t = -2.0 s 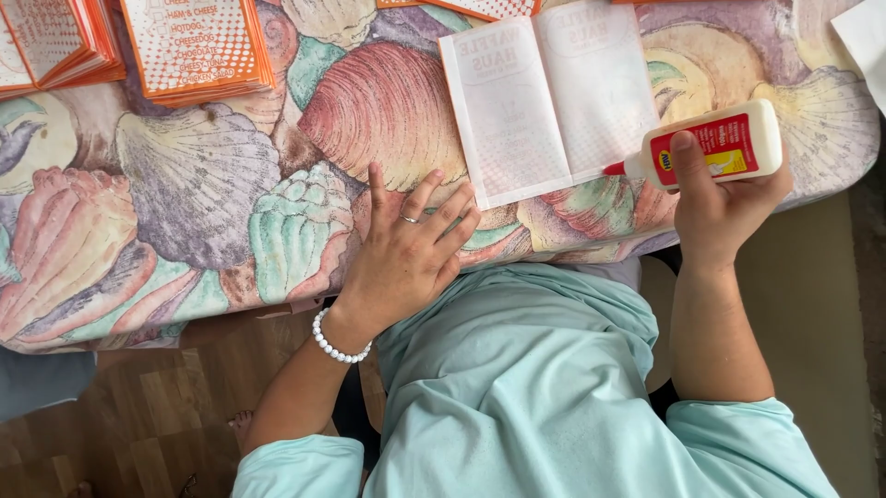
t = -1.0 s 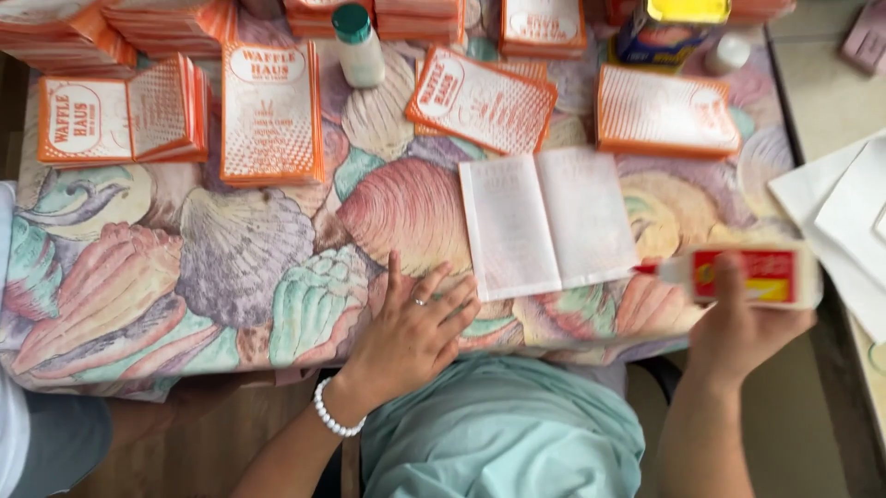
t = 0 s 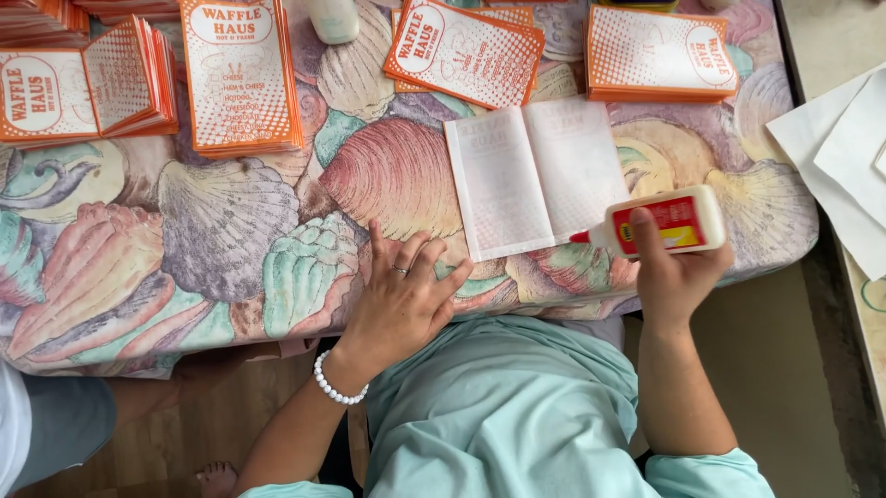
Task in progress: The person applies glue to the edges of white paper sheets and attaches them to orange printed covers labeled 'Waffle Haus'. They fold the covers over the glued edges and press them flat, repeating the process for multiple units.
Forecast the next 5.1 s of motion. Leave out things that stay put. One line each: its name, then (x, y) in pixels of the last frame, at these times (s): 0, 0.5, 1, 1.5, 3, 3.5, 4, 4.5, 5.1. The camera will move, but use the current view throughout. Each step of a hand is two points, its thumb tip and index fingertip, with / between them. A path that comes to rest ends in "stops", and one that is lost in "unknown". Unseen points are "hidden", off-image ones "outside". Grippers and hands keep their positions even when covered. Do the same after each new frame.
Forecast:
white glue bottle with red tip: (660, 225) (524, 209) (501, 217) (485, 199) (479, 133) (521, 124) (754, 249) (750, 247) (779, 287)
Waffle Haus paper wrapper: (537, 177) (546, 170) (546, 183) (540, 198) (545, 221) (548, 219) (539, 208) (521, 211) (563, 318)
left hand: (454, 296)/(468, 265) (466, 300)/(477, 264) (465, 314)/(476, 277) (462, 316)/(474, 280) (467, 327)/(482, 297) (473, 332)/(482, 301) (515, 197)/(529, 160) (514, 205)/(529, 122) (488, 268)/(519, 245)
right hand: (640, 207)/(654, 217) (510, 218)/(530, 207) (502, 213)/(518, 202) (492, 190)/(514, 178) (476, 116)/(505, 92) (518, 78)/(528, 91) (760, 220)/(793, 211) (736, 224)/(764, 215) (745, 201)/(733, 190)

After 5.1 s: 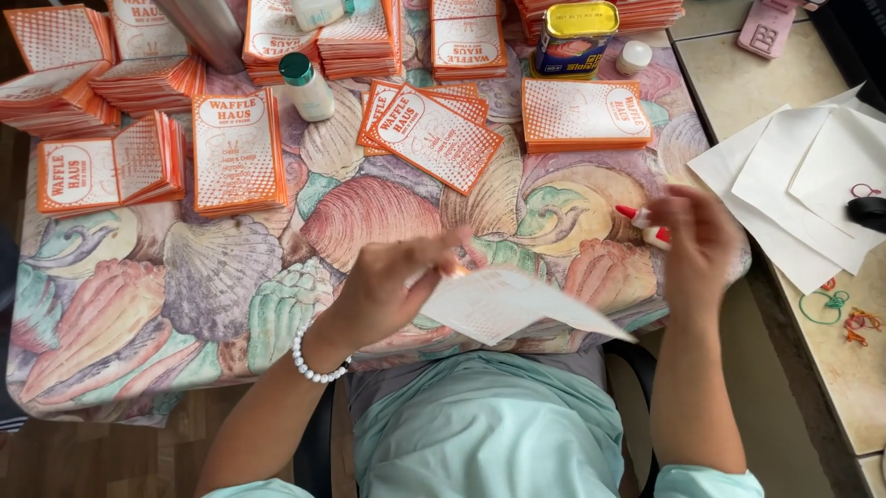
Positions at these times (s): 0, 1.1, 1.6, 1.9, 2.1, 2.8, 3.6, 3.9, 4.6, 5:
Waffle Haus paper wrapper: (512, 302) (502, 277) (522, 264) (539, 274) (545, 264) (534, 272) (532, 282) (500, 275) (477, 283) (492, 275)
left hand: (448, 266)/(462, 234) (442, 292)/(450, 263) (482, 295)/(468, 245) (518, 262)/(517, 250) (501, 254)/(496, 247) (483, 256)/(481, 259) (478, 266)/(478, 261) (481, 266)/(486, 263) (421, 264)/(420, 260) (490, 285)/(482, 246)
right hand: (676, 198)/(665, 190) (522, 276)/(503, 217) (558, 262)/(603, 184) (546, 279)/(588, 194) (552, 256)/(567, 242) (587, 253)/(595, 242) (596, 248)/(592, 245) (494, 268)/(506, 261) (531, 258)/(568, 193) (499, 276)/(519, 198)

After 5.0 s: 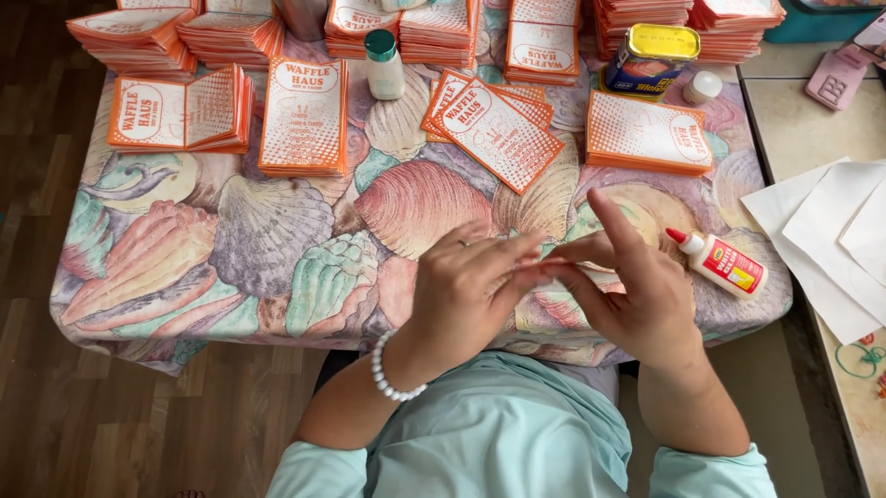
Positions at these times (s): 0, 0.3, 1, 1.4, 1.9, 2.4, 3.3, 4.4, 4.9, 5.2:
Waffle Haus paper wrapper: hidden (621, 238) (657, 221) (671, 219) (662, 220) (663, 186) (693, 203) (625, 225) (556, 232) (549, 229)
left hand: (548, 275)/(548, 236) (511, 249)/(503, 245) (508, 235)/(507, 230) (508, 239)/(508, 236) (506, 237)/(504, 233) (513, 240)/(515, 234) (479, 239)/(478, 238) (494, 246)/(495, 241) (443, 236)/(438, 229) (429, 220)/(429, 220)
right hand: (554, 270)/(596, 193) (653, 289)/(716, 193) (675, 256)/(744, 206) (687, 263)/(752, 208) (682, 252)/(748, 199) (681, 240)/(764, 187) (660, 280)/(710, 227) (631, 269)/(640, 214) (703, 225)/(683, 233) (655, 250)/(674, 240)

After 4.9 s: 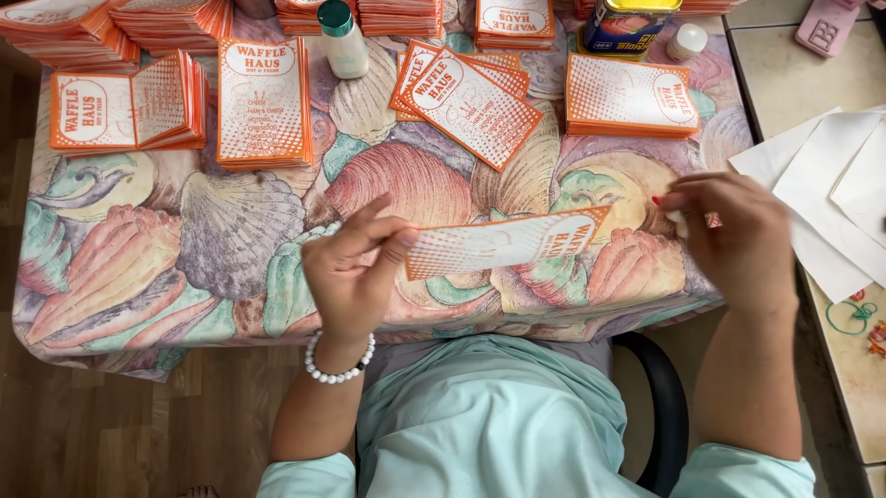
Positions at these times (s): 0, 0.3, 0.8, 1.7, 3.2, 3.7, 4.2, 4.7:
white glue bottle with red tip: (703, 221) (703, 221) (703, 221) (713, 196) (735, 204) stops
Waffle Haus paper wrapper: (504, 242) (496, 234) (577, 252) (650, 207) stops
Waffle Haus paper wrapper: (473, 108) (473, 108) (473, 108) (479, 87) (511, 194) (511, 198) (513, 215) (508, 215)
left hand: (410, 231)/(406, 225) (396, 215)/(396, 214) (449, 246)/(445, 234) (506, 142)/(500, 164) (511, 262)/(511, 263) (501, 258)/(501, 261) (486, 280)/(496, 253) (461, 293)/(471, 265)
right hand: (686, 197)/(666, 208) (638, 228)/(657, 216) (615, 221)/(616, 184) (672, 227)/(694, 174) (535, 278)/(551, 225) (521, 275)/(517, 262) (531, 283)/(520, 272) (562, 293)/(543, 259)

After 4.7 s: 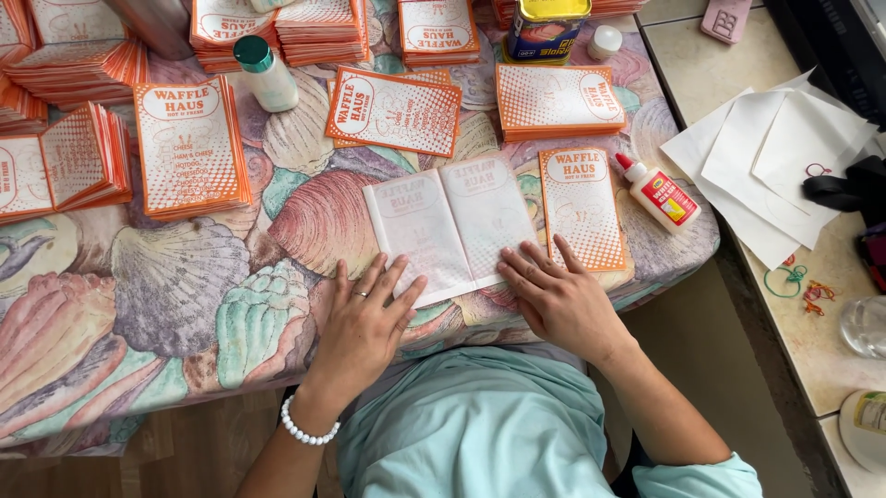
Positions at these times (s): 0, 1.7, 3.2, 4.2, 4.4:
white glue bottle with red tip: (663, 198) hidden (497, 271) (526, 266) (538, 262)
Waffle Haus paper wrapper: (453, 230) (472, 224) stops
left hand: (418, 312)/(426, 282) (431, 332)/(430, 304) stops
right hand: (518, 296)/(496, 266) (780, 233)/(818, 187) (475, 269)/(486, 249) (504, 261)/(518, 241) (516, 256)/(531, 237)

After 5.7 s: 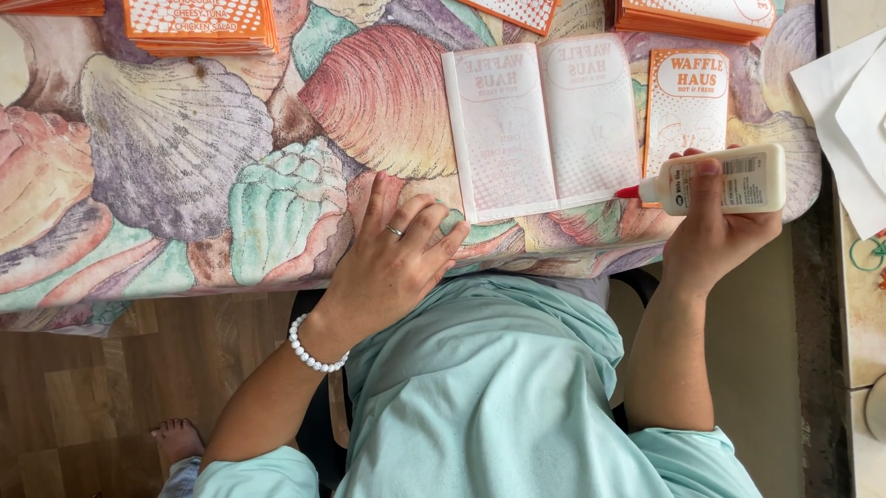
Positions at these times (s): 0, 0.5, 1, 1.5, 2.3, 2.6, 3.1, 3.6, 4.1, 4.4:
white glue bottle with red tip: (717, 183) (746, 182) (711, 163) (528, 171) (521, 125) (516, 106) (511, 61) (508, 20) outside outside
Waffle Haus paper wrapper: (543, 127) (543, 127) (539, 135) (533, 135) (526, 146) (523, 148) (517, 151) (518, 148) (524, 145) (513, 147)
left hand: (450, 254)/(463, 224) (447, 252)/(464, 226) (441, 252)/(460, 232) (437, 263)/(465, 235) (435, 270)/(463, 243) (434, 269)/(460, 243) (435, 269)/(459, 246) (440, 268)/(462, 245) (442, 269)/(463, 245) (460, 294)/(465, 253)
right hand: (712, 159)/(707, 163) (744, 157)/(736, 169) (692, 162)/(733, 139) (496, 170)/(522, 164) (489, 119)/(516, 119) (481, 101)/(512, 101) (475, 55)/(509, 63) (476, 15)/(509, 20) outside outside

